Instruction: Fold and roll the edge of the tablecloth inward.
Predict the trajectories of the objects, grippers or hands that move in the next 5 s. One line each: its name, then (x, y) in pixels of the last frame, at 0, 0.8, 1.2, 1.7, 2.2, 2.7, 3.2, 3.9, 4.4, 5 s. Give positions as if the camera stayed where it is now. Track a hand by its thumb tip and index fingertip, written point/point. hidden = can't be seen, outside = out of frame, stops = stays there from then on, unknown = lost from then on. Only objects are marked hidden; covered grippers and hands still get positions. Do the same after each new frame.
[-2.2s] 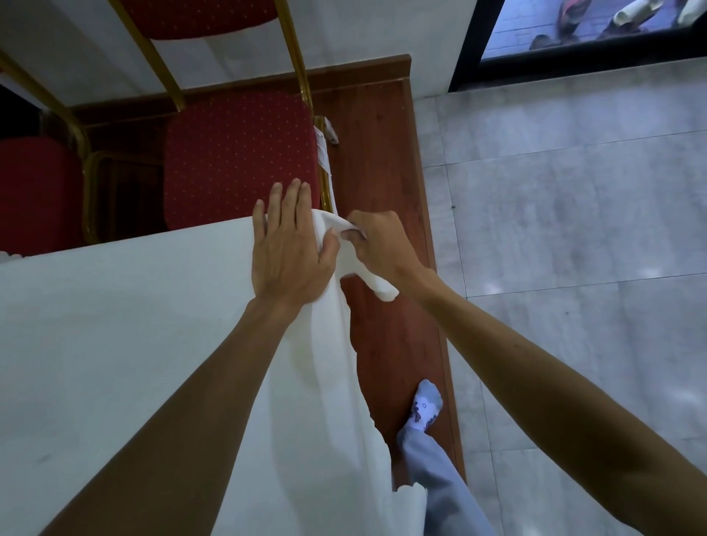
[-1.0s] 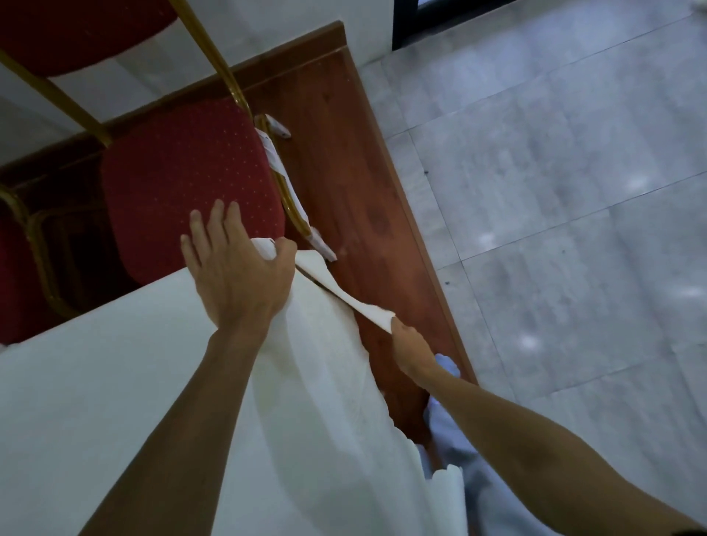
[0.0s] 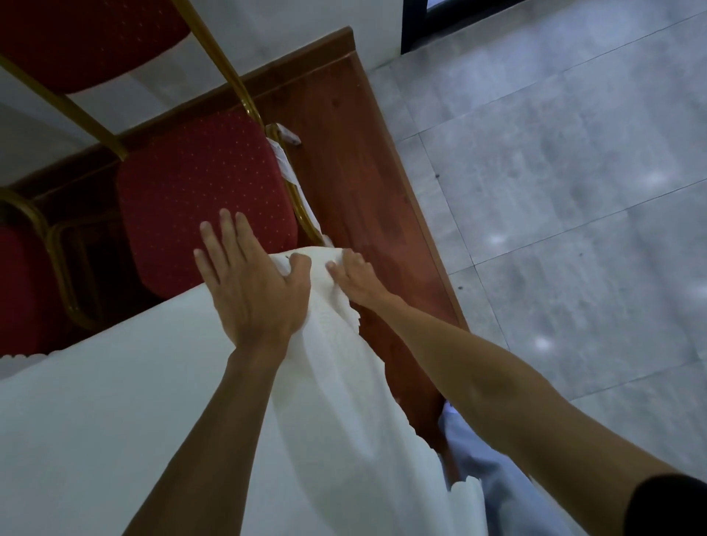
white tablecloth: (237, 414) (239, 427) (250, 422) (244, 422) (208, 432) (210, 435) (208, 424) (213, 431) (212, 422) (206, 416)
left hand: (294, 253)/(232, 216) (289, 255)/(234, 219) (290, 254)/(224, 217) (289, 254)/(219, 215) (294, 248)/(213, 215) (294, 254)/(212, 218) (290, 252)/(217, 218) stops
right hand: (329, 263)/(341, 263) (334, 302)/(345, 284) (326, 305)/(325, 272) (334, 242)/(339, 239) (297, 244)/(279, 247) (297, 228)/(302, 227) (320, 266)/(306, 249) (328, 239)/(318, 253) (325, 249)/(312, 243) (302, 252)/(290, 255)

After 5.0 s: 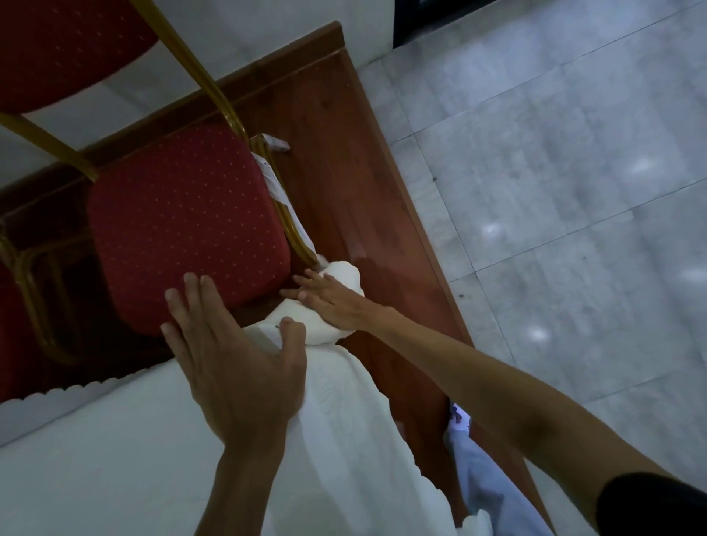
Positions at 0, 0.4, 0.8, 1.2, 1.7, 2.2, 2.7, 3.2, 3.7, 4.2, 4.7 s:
white tablecloth: (199, 459) (200, 461) (191, 457) (196, 465) (172, 466) outside outside outside outside outside (217, 489)
left hand: (282, 319)/(197, 280) (280, 319)/(194, 283) (280, 317)/(181, 283) (281, 319)/(187, 284) (283, 357)/(219, 309) outside/(208, 484) outside outside outside outside outside
right hand: (296, 292)/(283, 290) (326, 302)/(320, 276) (317, 327)/(328, 292) (353, 301)/(363, 280) (277, 292)/(272, 251) (256, 506)/(249, 428) outside outside outside outside outside

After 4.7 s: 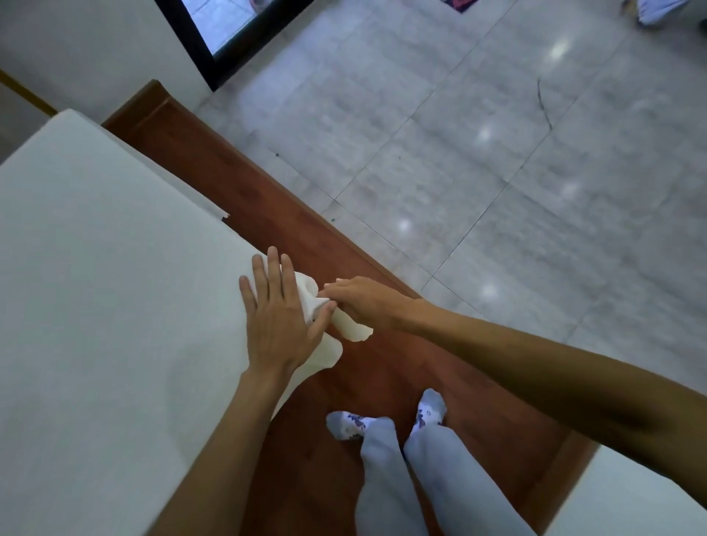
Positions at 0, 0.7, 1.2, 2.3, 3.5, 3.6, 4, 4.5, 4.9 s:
white tablecloth: (116, 320) (106, 327) (103, 330) (132, 306) (130, 349) (133, 348) (134, 339) (148, 332) (136, 331)
left hand: (330, 299)/(284, 259) (326, 297)/(294, 258) (318, 291)/(298, 266) (309, 290)/(241, 272) (305, 290)/(239, 266) stops
right hand: (339, 302)/(326, 303) (345, 289)/(348, 286) (325, 269)/(323, 271) (329, 266)/(321, 260) (330, 279)/(324, 261) (331, 321)/(322, 279) (302, 341)/(302, 298) (337, 310)/(328, 265) (324, 304)/(326, 298)

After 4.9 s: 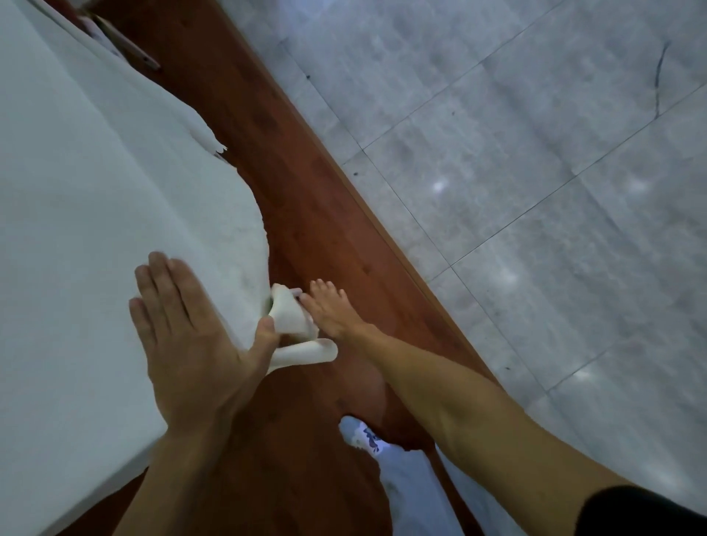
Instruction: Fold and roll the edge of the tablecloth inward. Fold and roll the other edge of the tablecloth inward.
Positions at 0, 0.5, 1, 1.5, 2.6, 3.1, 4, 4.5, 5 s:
white tablecloth: (99, 265) (91, 293) (102, 277) (108, 269) (111, 272) (110, 249) outside stops
left hand: (262, 311)/(171, 261) (262, 322)/(173, 271) (262, 311)/(171, 260) (261, 312)/(172, 263) (261, 311)/(174, 259) (260, 311)/(170, 261) (270, 318)/(184, 269) (123, 411)/(86, 363) (41, 451)/(4, 405)
right hand: (307, 297)/(314, 285) (228, 272)/(231, 254) (295, 279)/(291, 261) (264, 261)/(284, 247) (284, 341)/(293, 302) (322, 306)/(328, 295) (301, 265)/(314, 244) (147, 366)/(151, 303) (77, 399)/(76, 340)

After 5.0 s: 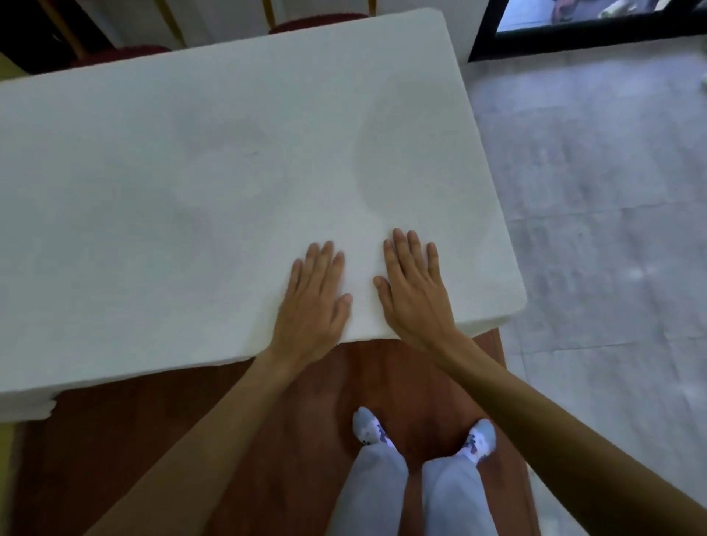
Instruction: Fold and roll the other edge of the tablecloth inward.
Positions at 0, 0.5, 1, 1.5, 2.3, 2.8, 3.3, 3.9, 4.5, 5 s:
left hand: (343, 295)/(334, 255) (138, 340)/(107, 322) (304, 230)/(300, 196) (133, 195)/(113, 179) outside (18, 117)/(14, 93) outside (78, 210)/(71, 178) outside outside
right hand: (382, 277)/(395, 242) (365, 283)/(390, 239) (321, 216)/(333, 181) (255, 183)/(272, 148) (126, 126)/(153, 96) (72, 118)/(100, 81) (73, 117)/(99, 80) (98, 125)/(110, 96) (71, 249)/(101, 209) (60, 342)/(81, 296)

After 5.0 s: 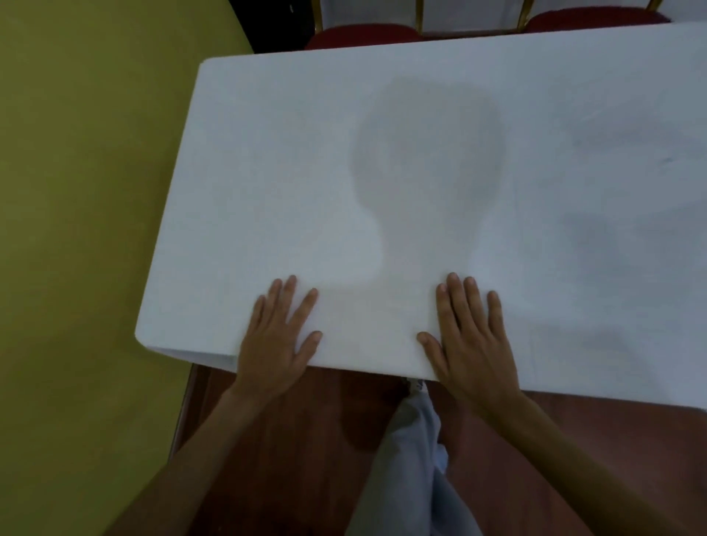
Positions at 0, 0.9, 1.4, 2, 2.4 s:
left hand: (316, 331)/(311, 291) (192, 249)/(188, 217) (168, 344)/(149, 303) (199, 176)/(195, 151) (218, 93)/(209, 70)
right hand: (426, 330)/(449, 286) (276, 248)/(307, 208) (229, 247)/(257, 205) (239, 222)/(262, 185) (231, 128)/(252, 98)

